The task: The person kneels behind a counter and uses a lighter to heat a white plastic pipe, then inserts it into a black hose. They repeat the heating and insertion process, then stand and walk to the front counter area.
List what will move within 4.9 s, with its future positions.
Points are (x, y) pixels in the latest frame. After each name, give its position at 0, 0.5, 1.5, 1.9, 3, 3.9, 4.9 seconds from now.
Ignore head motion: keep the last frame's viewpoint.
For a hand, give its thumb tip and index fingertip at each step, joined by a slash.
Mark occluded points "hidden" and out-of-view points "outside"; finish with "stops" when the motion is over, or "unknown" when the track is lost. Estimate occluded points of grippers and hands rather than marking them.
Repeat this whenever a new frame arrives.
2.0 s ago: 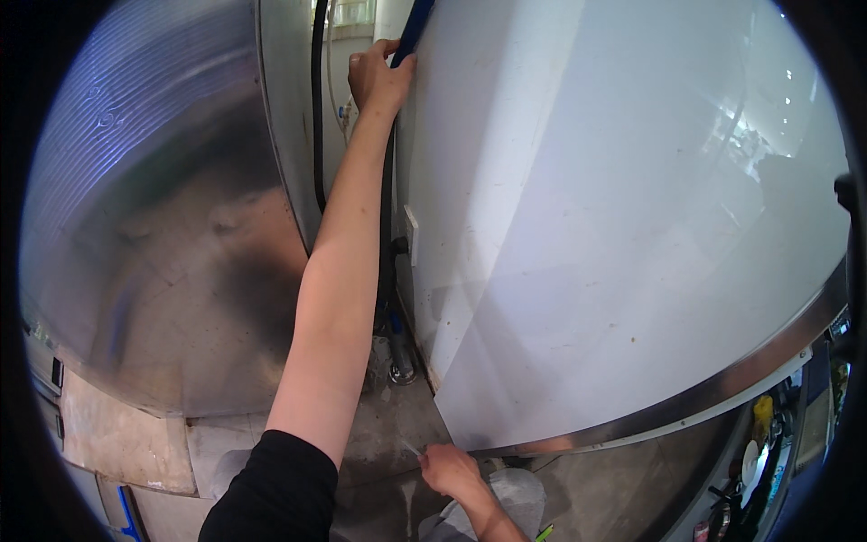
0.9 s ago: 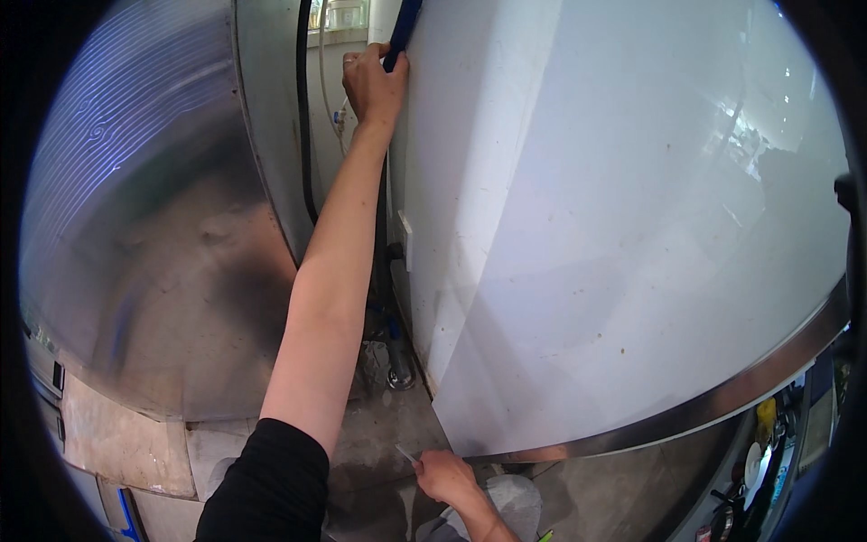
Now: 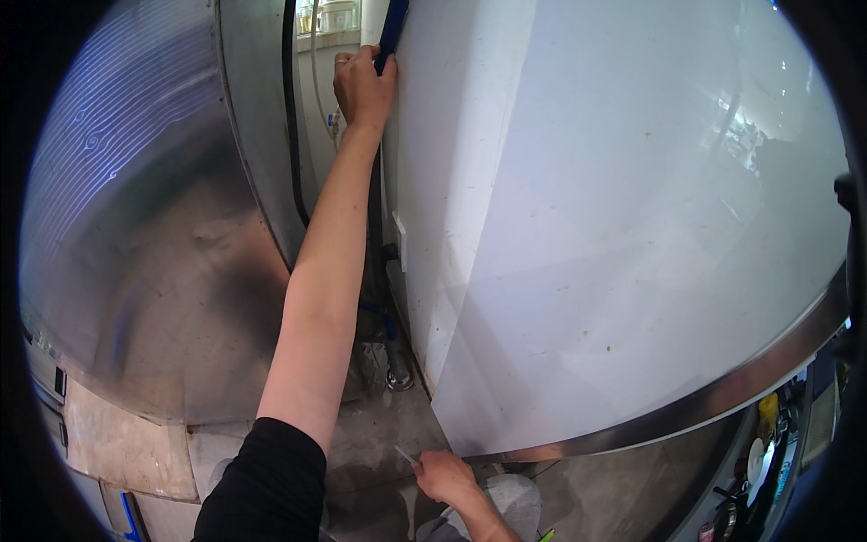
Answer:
left hand: (392, 58)/(379, 48) (389, 56)/(377, 51) (373, 53)/(375, 46) (365, 51)/(369, 49) (362, 67)/(368, 64) (421, 374)/(432, 380) (393, 80)/(381, 50)
right hand: (416, 466)/(425, 469) (414, 466)/(424, 470) (413, 467)/(424, 473) (413, 467)/(424, 470) (414, 468)/(425, 472) (432, 477)/(442, 480) (431, 465)/(439, 471)

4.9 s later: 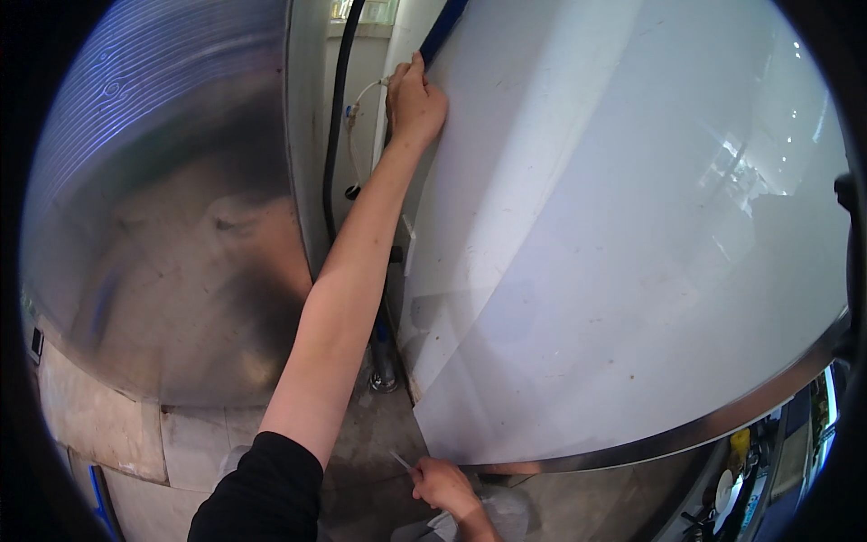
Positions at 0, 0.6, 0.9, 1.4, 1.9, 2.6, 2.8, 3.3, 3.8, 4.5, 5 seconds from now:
translucent white plastic stick: (404, 463) (402, 459) (397, 443) (494, 472) (597, 523) (543, 496) (549, 501) (558, 506) outside outside hidden
left hand: (424, 85)/(417, 53) (415, 232)/(428, 242) outside (449, 508)/(450, 503) (548, 532)/(572, 509) (527, 508)/(533, 506) (531, 511)/(536, 507) (546, 530)/(546, 521) outside outside unknown
right hand: (413, 469)/(419, 476) (410, 470)/(416, 478) (413, 464)/(411, 466) (483, 484)/(471, 476) (551, 529)/(540, 503) outside outside outside outside/(596, 535) outside outside

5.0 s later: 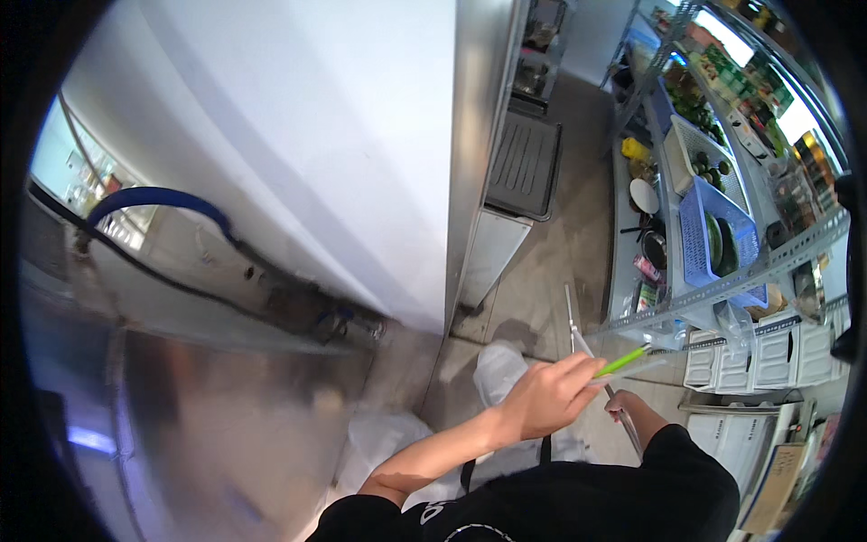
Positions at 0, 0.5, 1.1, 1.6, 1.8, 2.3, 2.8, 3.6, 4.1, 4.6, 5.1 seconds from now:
translucent white plastic stick: (633, 371) outside outside hidden hidden hidden hidden hidden hidden hidden hidden
green lighter: (622, 362) outside outside outside hidden hidden hidden hidden hidden hidden hidden
metal squeegee with white grip: (603, 385) (630, 432) (513, 437) (472, 451) (463, 504) outside outside (481, 498) (489, 473) (451, 538) outside
left hand: (598, 387)/(603, 360) outside outside unknown
right hand: (604, 414)/(604, 419) (638, 457)/(643, 460) (552, 443)/(533, 421) (514, 470)/(510, 457) (509, 522)/(494, 496) outside outside (522, 511)/(517, 494) (502, 497)/(502, 482) outside outside

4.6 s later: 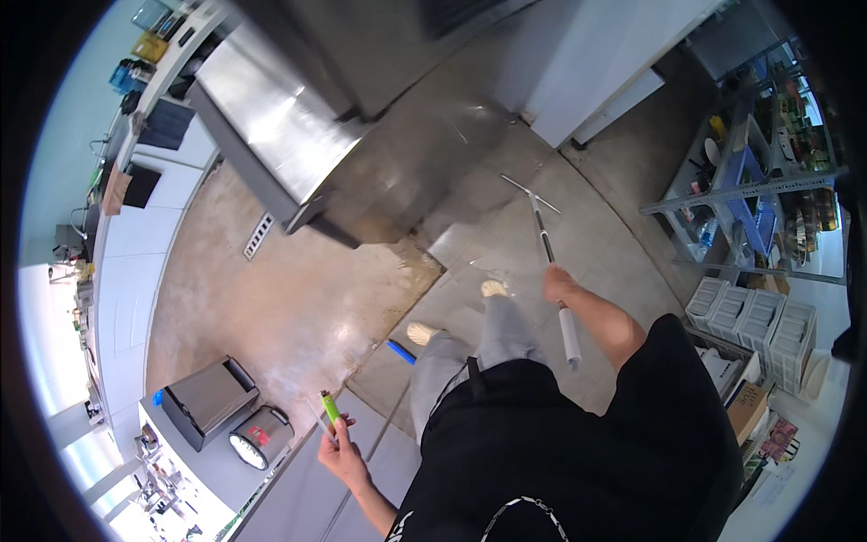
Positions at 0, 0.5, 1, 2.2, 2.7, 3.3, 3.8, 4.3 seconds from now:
translucent white plastic stick: (327, 431) (228, 429) (138, 340) (113, 284) (109, 270) (109, 236) (109, 226) (107, 222)
green lighter: (331, 408) (236, 419) (146, 331) (121, 284) (116, 270) (116, 235) (116, 229) (112, 223)
metal squeegee with white grip: (549, 252) (484, 285) (395, 302) (326, 322) (268, 302) (259, 325) (304, 353) (252, 298)
left hand: (337, 419)/(345, 416) (242, 427)/(249, 421) (149, 341)/(155, 337) (120, 292)/(126, 293) (115, 277)/(120, 279) (113, 243)/(118, 244) (113, 237)/(119, 239) (110, 230)/(115, 233)
right hand: (553, 288)/(557, 270) (488, 315)/(489, 316) (386, 322)/(387, 325) (314, 329)/(312, 330) (256, 316)/(256, 319) (247, 348)/(258, 341) (294, 362)/(295, 362) (241, 304)/(243, 305)

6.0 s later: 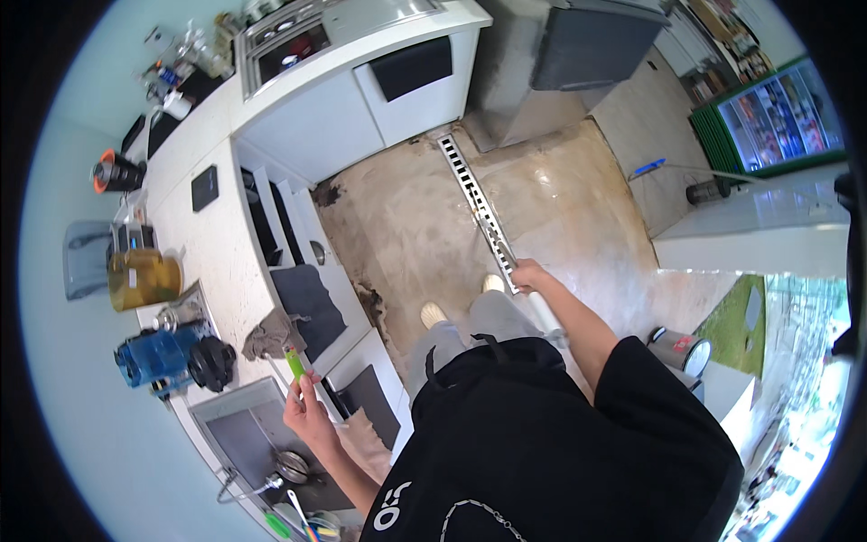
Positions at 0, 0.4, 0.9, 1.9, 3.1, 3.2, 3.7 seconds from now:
translucent white plastic stick: (280, 375) (398, 254) (584, 172) (674, 91) (713, 99) (712, 102) (703, 110)
green lighter: (295, 364) (414, 228) (591, 178) (674, 99) (712, 105) (711, 109) (705, 117)
metal squeegee with white grip: (507, 264) (580, 299) (650, 260) (703, 210) stops
long-handled blue floor brush: (649, 168) (649, 168) (649, 168) (649, 168) (649, 168) (757, 149) (779, 128)
left hand: (302, 379)/(309, 373) (416, 252)/(415, 250) (596, 191)/(586, 194) (680, 103)/(670, 105) (718, 113)/(710, 116) (717, 116)/(709, 118) (710, 124)/(705, 127)
right hand: (515, 276)/(514, 276) (618, 330)/(616, 313) (696, 264)/(694, 258) (751, 200)/(747, 200) (763, 185)/(766, 185) (781, 181)/(780, 181) (833, 165)/(826, 168)

